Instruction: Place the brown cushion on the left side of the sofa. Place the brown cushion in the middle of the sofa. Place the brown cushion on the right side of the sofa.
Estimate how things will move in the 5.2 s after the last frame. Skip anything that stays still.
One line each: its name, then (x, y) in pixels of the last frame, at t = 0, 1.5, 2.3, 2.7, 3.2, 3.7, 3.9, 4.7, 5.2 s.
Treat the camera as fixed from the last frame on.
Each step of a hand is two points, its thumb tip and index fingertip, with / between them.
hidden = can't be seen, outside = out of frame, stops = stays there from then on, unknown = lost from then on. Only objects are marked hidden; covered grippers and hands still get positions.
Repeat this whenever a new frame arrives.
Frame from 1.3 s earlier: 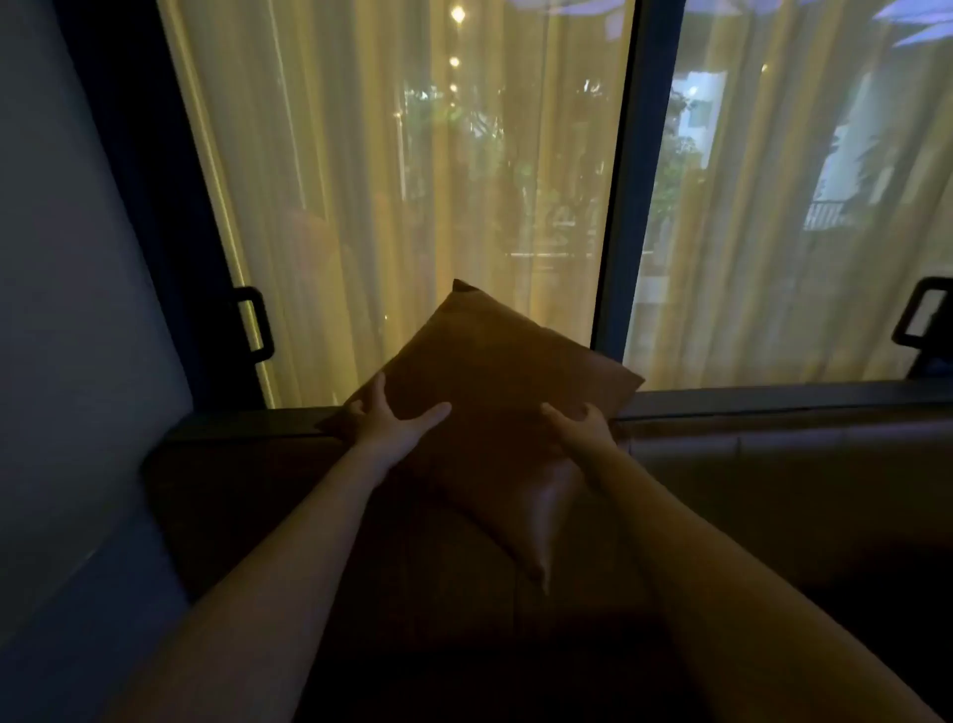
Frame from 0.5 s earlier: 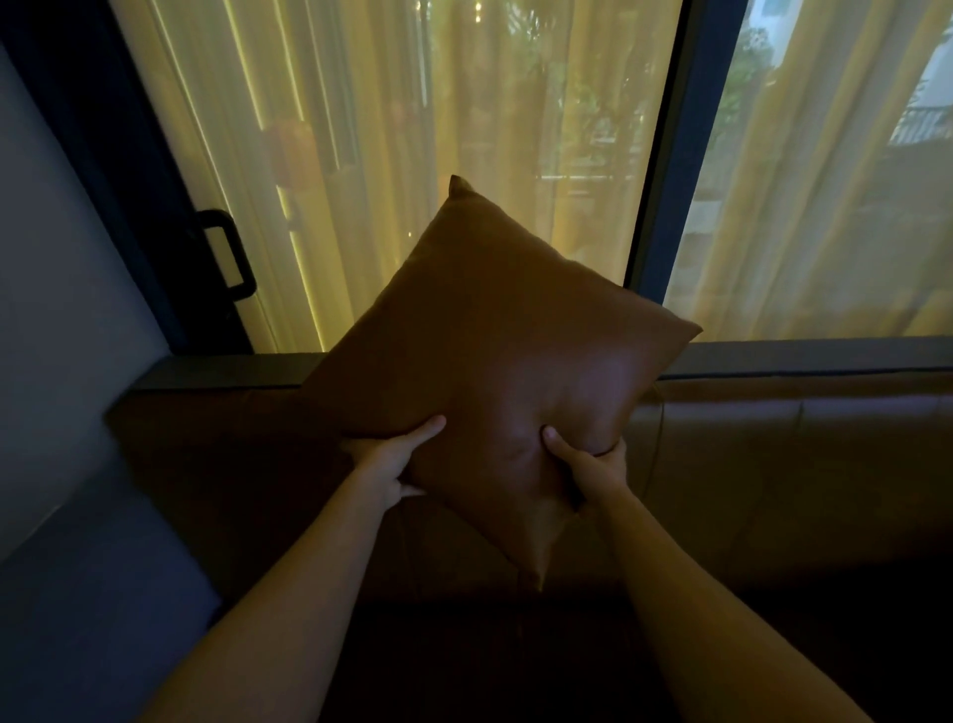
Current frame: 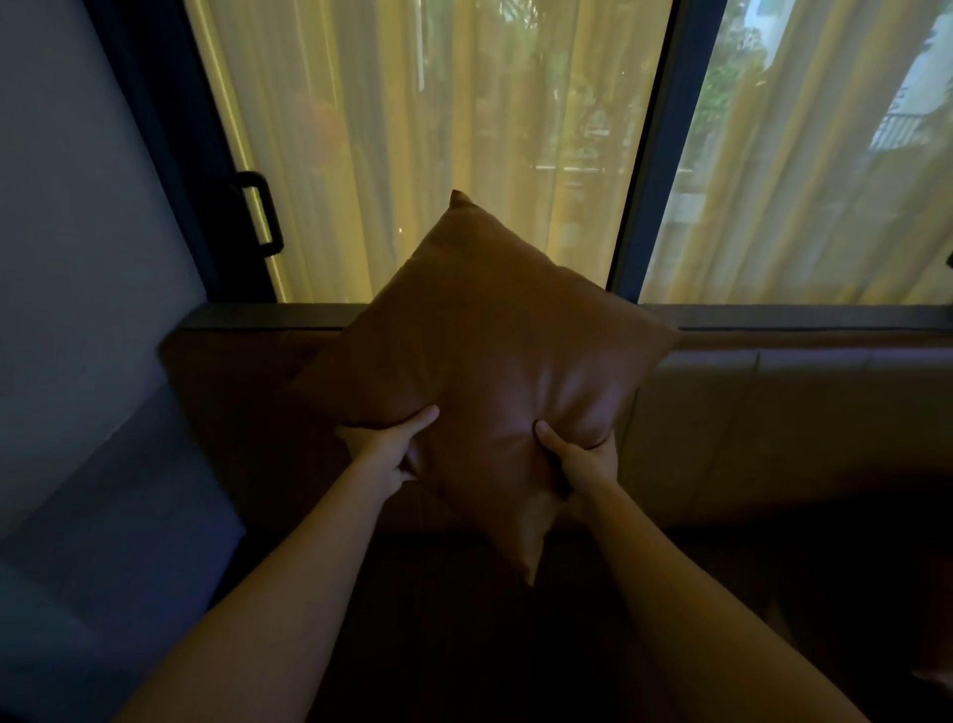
reddish-brown leather cushion: (488, 365) (446, 664) (400, 665) stops
dark brown leather cushion: hidden outside outside outside outside (709, 657) (699, 659) (673, 633) (673, 633)
left hand: (441, 411)/(357, 414) (401, 674)/(378, 646) (664, 718)/(587, 686) outside outside (660, 633)/(592, 609) (654, 649)/(593, 613) (734, 619)/(682, 587) (942, 640)/(874, 615)
right hand: (534, 423)/(580, 413) outside/(504, 708) outside outside/(825, 720) outside/(828, 715) (764, 630)/(784, 615) (738, 637)/(769, 616) (858, 630)/(870, 614) outside

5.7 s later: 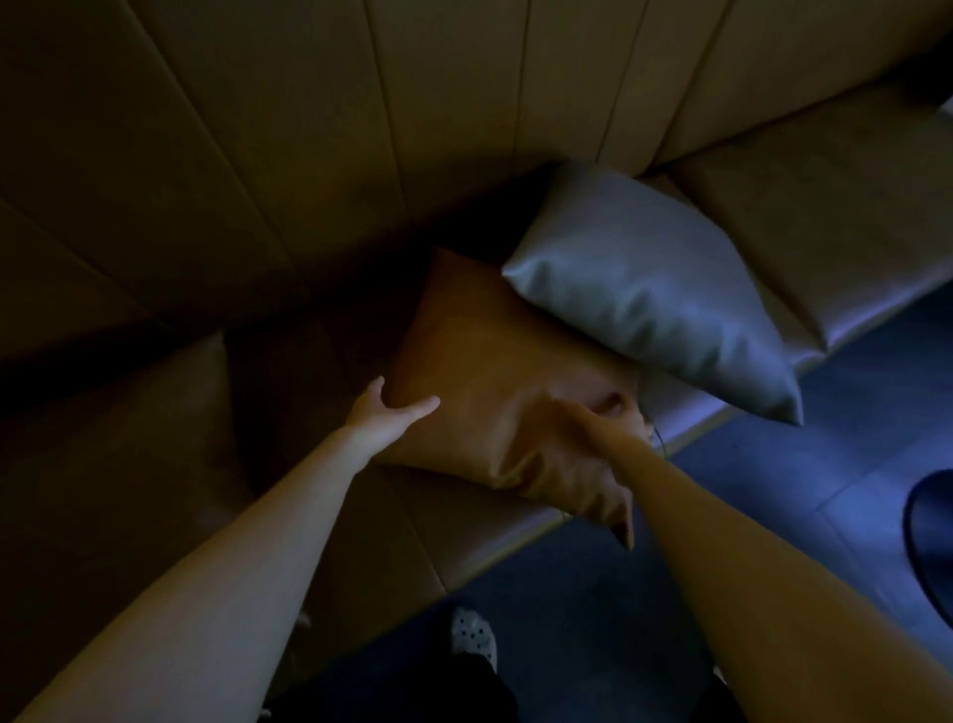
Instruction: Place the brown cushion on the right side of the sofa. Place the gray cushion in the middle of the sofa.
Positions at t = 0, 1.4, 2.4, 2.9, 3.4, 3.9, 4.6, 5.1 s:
tan wrinkled leather cushion: (506, 388) (395, 421) (395, 399) stops
gray leather cushion: (655, 283) (655, 283) (655, 283) (644, 286) (701, 263) (692, 265) (707, 253) (691, 266)
left hand: (437, 396)/(381, 373) (296, 439)/(253, 388) (544, 308)/(491, 276) (573, 325)/(502, 306) (616, 272)/(564, 243) (576, 293)/(540, 256) (622, 277)/(561, 295) (654, 270)/(577, 304)
right hand: (555, 394)/(619, 391) (426, 467)/(504, 431) (671, 326)/(711, 320) (698, 313)/(691, 352) (754, 276)/(759, 315) (717, 311)/(738, 327) (721, 195)/(726, 201) (722, 178)/(719, 174)

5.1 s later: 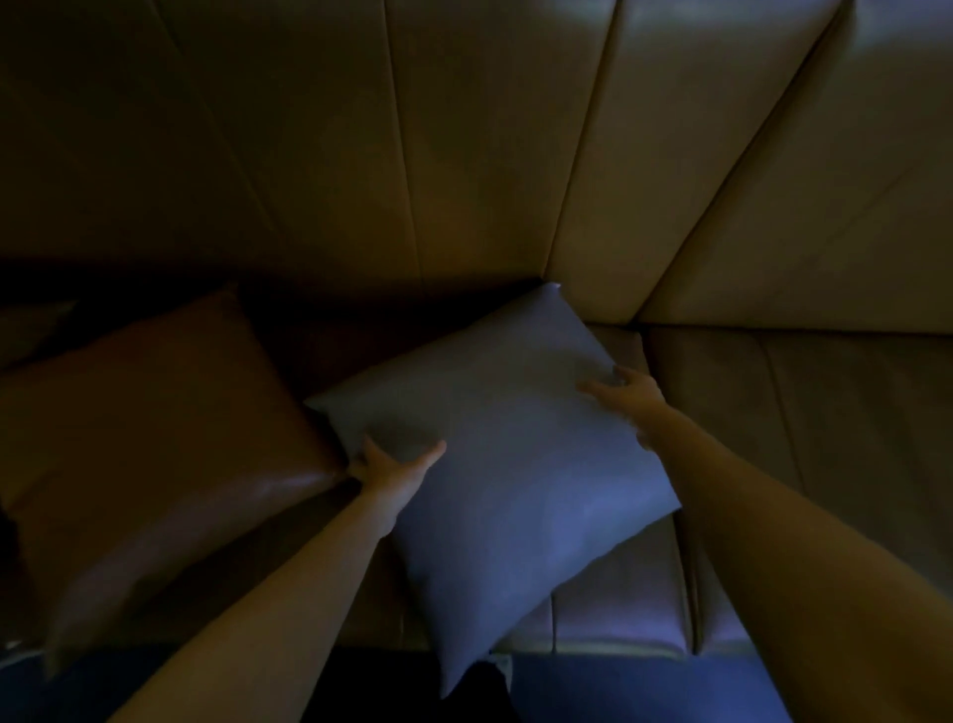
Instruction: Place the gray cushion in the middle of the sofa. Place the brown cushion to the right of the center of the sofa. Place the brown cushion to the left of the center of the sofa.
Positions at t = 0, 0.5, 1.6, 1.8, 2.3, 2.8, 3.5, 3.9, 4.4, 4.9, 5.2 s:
tan wrinkled leather cushion: (156, 447) (156, 447) (156, 447) (156, 447) (156, 447) (145, 457) (173, 354) (212, 328) (214, 330) (235, 326) (235, 326)
gray leather cushion: (503, 462) (509, 466) (517, 318) (544, 327) stops
left hand: (447, 446)/(367, 435) (448, 444)/(372, 444) (385, 286)/(351, 257) (348, 272)/(313, 251) (69, 382)/(51, 370) (32, 452)/(8, 472) (10, 358)/(40, 312) (89, 315)/(66, 276) (24, 336)/(15, 308) outside outside
right hand: (578, 383)/(610, 373) (574, 377)/(618, 374) (566, 354)/(619, 331) (523, 333)/(557, 337) (232, 356)/(290, 345) (184, 398)/(266, 375) (192, 369)/(282, 352) (238, 349)/(306, 327) (229, 353)/(286, 327) (33, 390)/(98, 382) outside

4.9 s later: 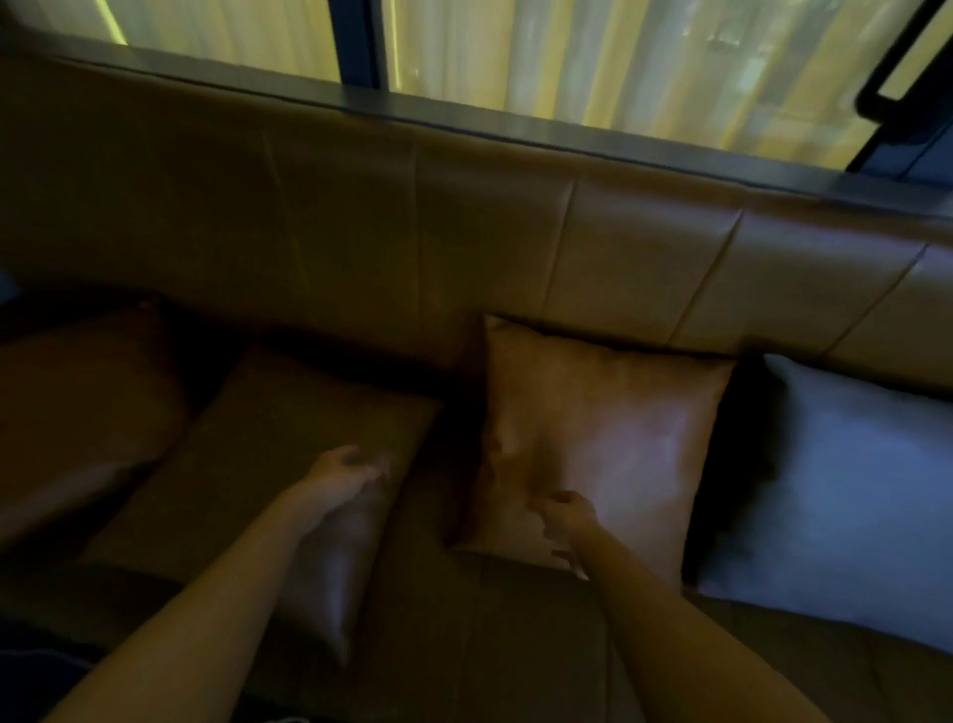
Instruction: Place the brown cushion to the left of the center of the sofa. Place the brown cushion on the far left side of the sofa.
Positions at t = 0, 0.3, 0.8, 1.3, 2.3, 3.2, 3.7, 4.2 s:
dark brown leather cushion: (268, 484) (268, 484) (268, 484) (274, 481) (334, 400) (334, 396) (342, 396) (342, 396)
left hand: (379, 473)/(356, 453) (252, 475)/(232, 457) (219, 448)/(190, 432) (239, 423)/(214, 412) (280, 374)/(268, 349) (270, 375)/(249, 356) (107, 390)/(87, 385) outside
right hand: (534, 500)/(547, 496) (393, 506)/(423, 505) (348, 501)/(380, 509) (313, 481)/(387, 498) (363, 426)/(435, 415) (377, 454)/(415, 454) (255, 442)/(275, 450) (68, 442)/(91, 453)

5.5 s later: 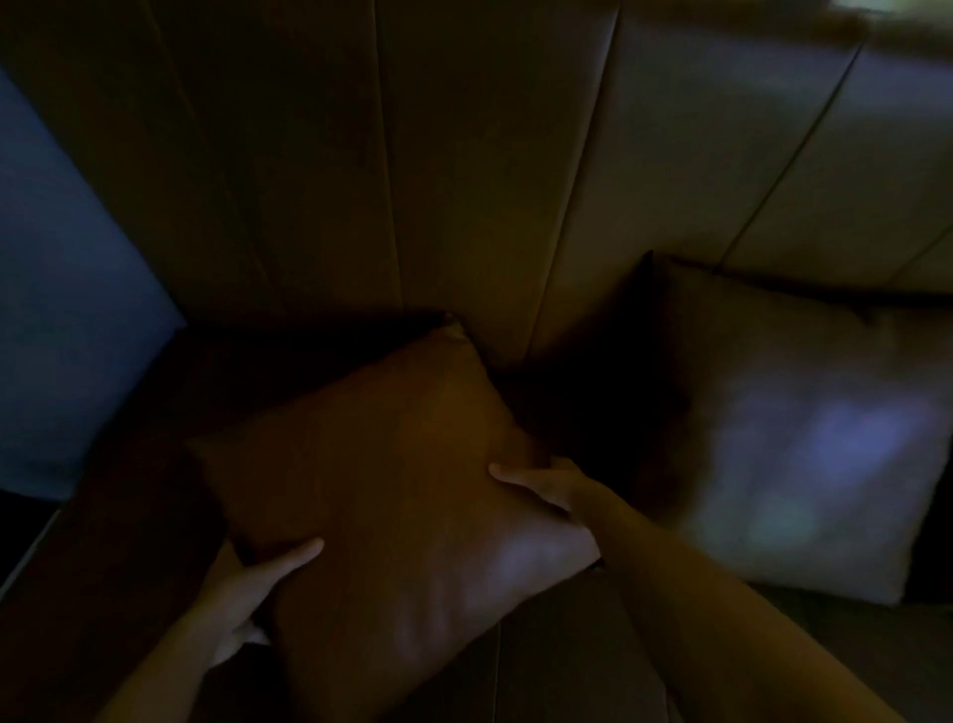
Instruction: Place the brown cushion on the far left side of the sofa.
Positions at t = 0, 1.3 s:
reddish-brown leather cushion: (395, 514) (462, 382)
left hand: (330, 549)/(273, 511) (412, 388)/(355, 341)
right hand: (485, 463)/(543, 451) (566, 447)/(608, 430)

